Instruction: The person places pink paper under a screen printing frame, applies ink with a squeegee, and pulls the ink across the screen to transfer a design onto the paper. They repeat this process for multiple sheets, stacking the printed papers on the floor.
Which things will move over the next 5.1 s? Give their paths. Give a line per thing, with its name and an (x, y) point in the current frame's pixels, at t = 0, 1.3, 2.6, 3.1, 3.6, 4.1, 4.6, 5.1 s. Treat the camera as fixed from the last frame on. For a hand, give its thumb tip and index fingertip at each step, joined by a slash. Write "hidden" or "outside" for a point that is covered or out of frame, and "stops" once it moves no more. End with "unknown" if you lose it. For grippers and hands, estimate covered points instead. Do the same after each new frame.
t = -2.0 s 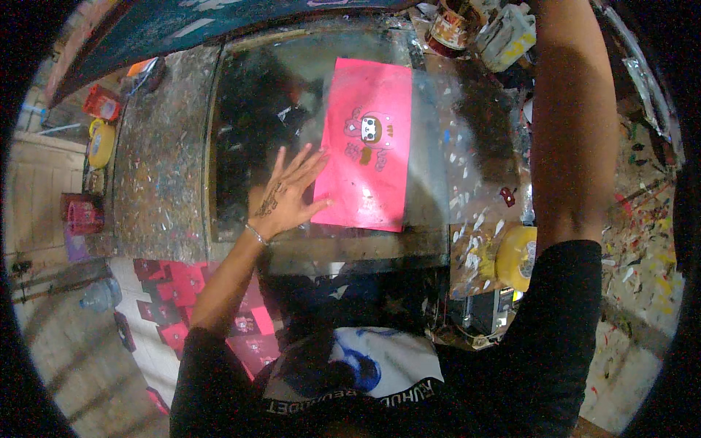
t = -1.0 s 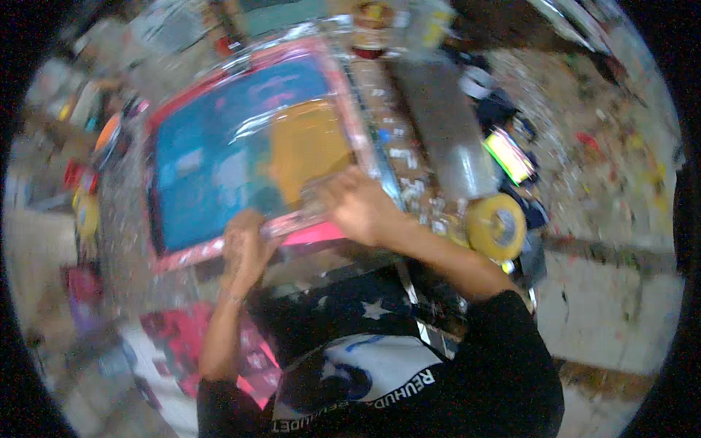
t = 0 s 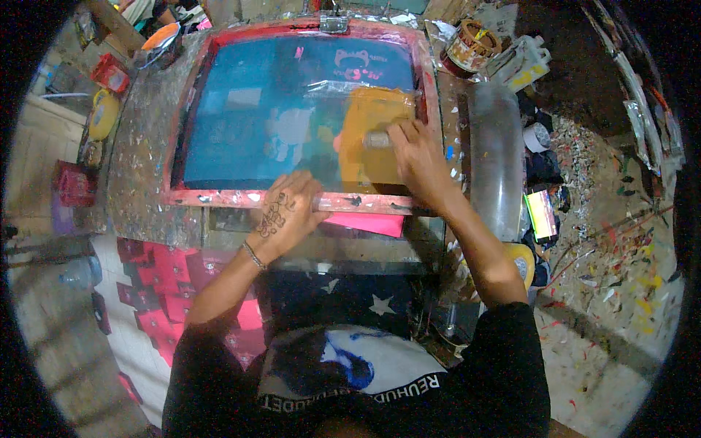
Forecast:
red screen printing frame with blue mesh: (301, 115) (300, 110) (260, 22) (317, 16) outside outside outside outside
small squeegee: (381, 139) (381, 176) hidden hidden hidden hidden hidden hidden
pink sheet with cartoon print: (367, 223) (367, 223) (380, 145) (277, 170) (232, 324) (206, 320) (158, 271) (174, 264)
left hand: (325, 215)/(317, 193) (323, 199)/(312, 176) (364, 179)/(356, 178) (235, 220)/(229, 211) (233, 362)/(233, 361) (210, 333)/(210, 336) (161, 276)/(162, 278) (245, 259)/(245, 262)
right hand: (400, 149)/(391, 131) (381, 198)/(397, 176) outside outside unknown

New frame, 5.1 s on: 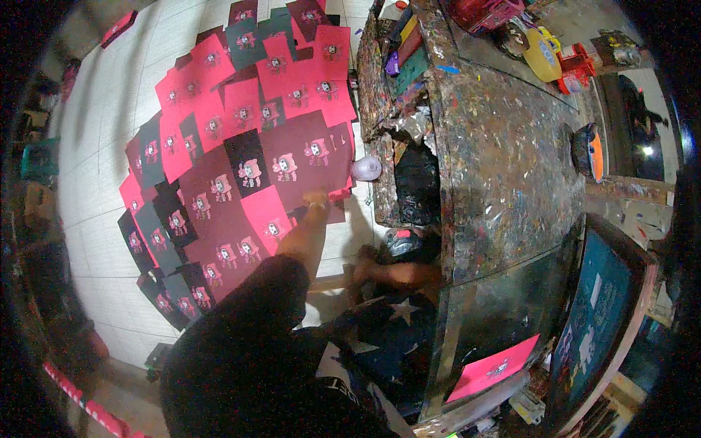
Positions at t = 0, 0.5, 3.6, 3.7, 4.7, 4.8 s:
red screen printing frame with blue mesh: (597, 323) (596, 301) (558, 404) (555, 403) (524, 348) (523, 347)
left hand: (327, 192)/(323, 192) (465, 293)/(473, 283) (544, 395)/(573, 410) (544, 387)/(573, 397) (461, 338)/(479, 334) (461, 339)/(479, 335)
right hand: (576, 427)/(574, 424) (582, 417)/(589, 408) (564, 409)/(559, 404) (558, 407)/(553, 403) (465, 382)/(480, 382) (464, 380)/(479, 381)

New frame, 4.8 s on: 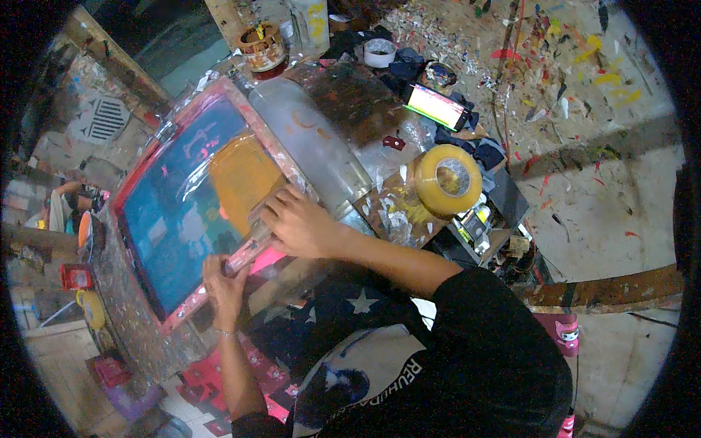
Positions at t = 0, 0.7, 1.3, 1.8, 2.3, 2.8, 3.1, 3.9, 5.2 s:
red screen printing frame with blue mesh: (199, 200) (194, 210) (187, 217) (196, 222) (185, 225) (187, 221) (187, 220) (190, 213) (137, 208)
small squeegee: (263, 211) (255, 182) (252, 175) (256, 174) (257, 171) (266, 186) (268, 185) (244, 170) (193, 126)
left hand: (247, 268)/(228, 259) (258, 262)/(238, 256) (297, 254)/(267, 224) (326, 251)/(288, 219) (313, 248)/(281, 216) (235, 282)/(224, 271) (235, 283)/(224, 270) (237, 282)/(223, 268) (139, 244)/(120, 234)
right hand: (273, 242)/(265, 214) (270, 185)/(255, 173) (271, 177)/(254, 158) (273, 172)/(257, 157) (270, 172)/(255, 156) (283, 186)/(268, 171) (289, 184)/(269, 168) (263, 166)/(243, 159) (194, 152)/(196, 111)

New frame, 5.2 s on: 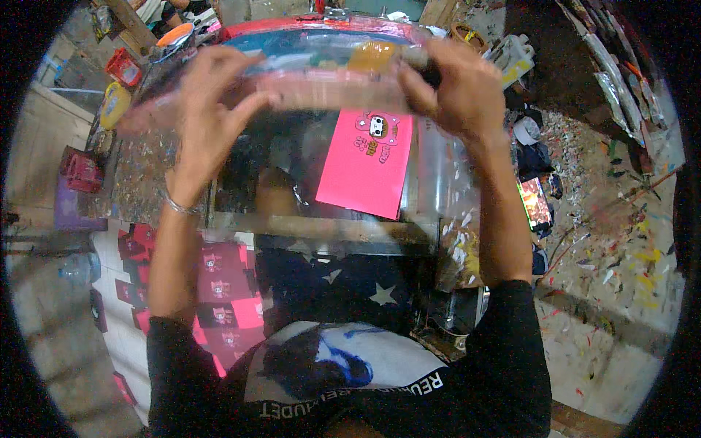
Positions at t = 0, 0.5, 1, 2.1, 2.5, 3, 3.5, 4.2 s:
red screen printing frame with blue mesh: (301, 60) (287, 19) (259, 26) outside outside outside outside (315, 7)
pink sheet with cartoon print: (367, 159) (367, 159) (369, 128) (235, 312) (218, 307) (168, 317) (175, 308) hidden
left hand: (267, 89)/(256, 62) (452, 191)/(449, 176) (362, 201)/(357, 196) (232, 343)/(234, 345) (229, 323)/(233, 326) (177, 321)/(180, 317) (231, 296)/(234, 299) (379, 201)/(374, 160)
right hand: (396, 75)/(421, 50) outside outside unknown

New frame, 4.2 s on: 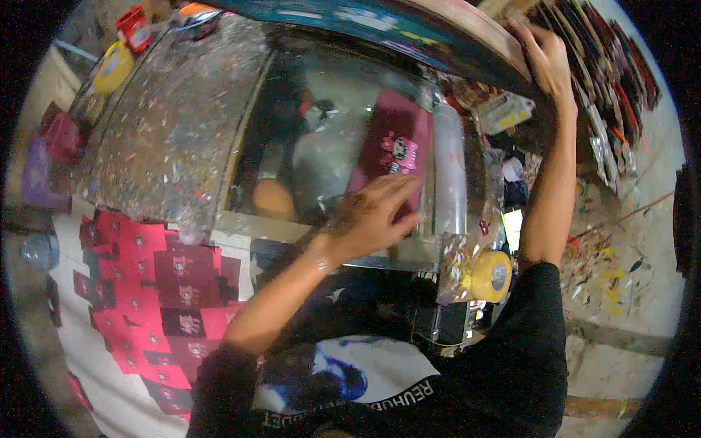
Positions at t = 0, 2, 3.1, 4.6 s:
red screen printing frame with blue mesh: (383, 27) hidden (334, 120) (331, 120)
small squeegee: hidden hidden (392, 178) (396, 118)
maroon sheet with cartoon print: (392, 151) (390, 158) (382, 220) (382, 220)
clear plastic film: (449, 170) (412, 171) (454, 161) (454, 161)
left hand: (414, 220)/(414, 182) (411, 196)/(412, 176) (337, 213)/(336, 191) (338, 214)/(333, 193)

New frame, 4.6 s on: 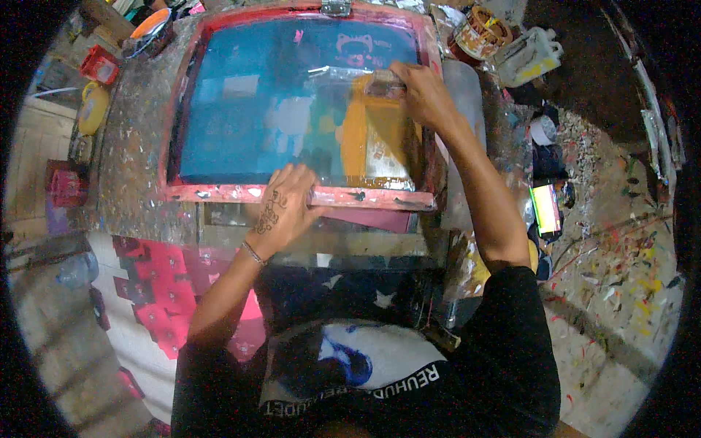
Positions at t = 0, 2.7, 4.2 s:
red screen printing frame with blue mesh: (298, 104) outside outside
maroon sheet with cartoon print: (367, 219) (221, 323) (180, 324)
left hand: (324, 209)/(312, 188) (223, 349)/(224, 348) (277, 266)/(286, 267)

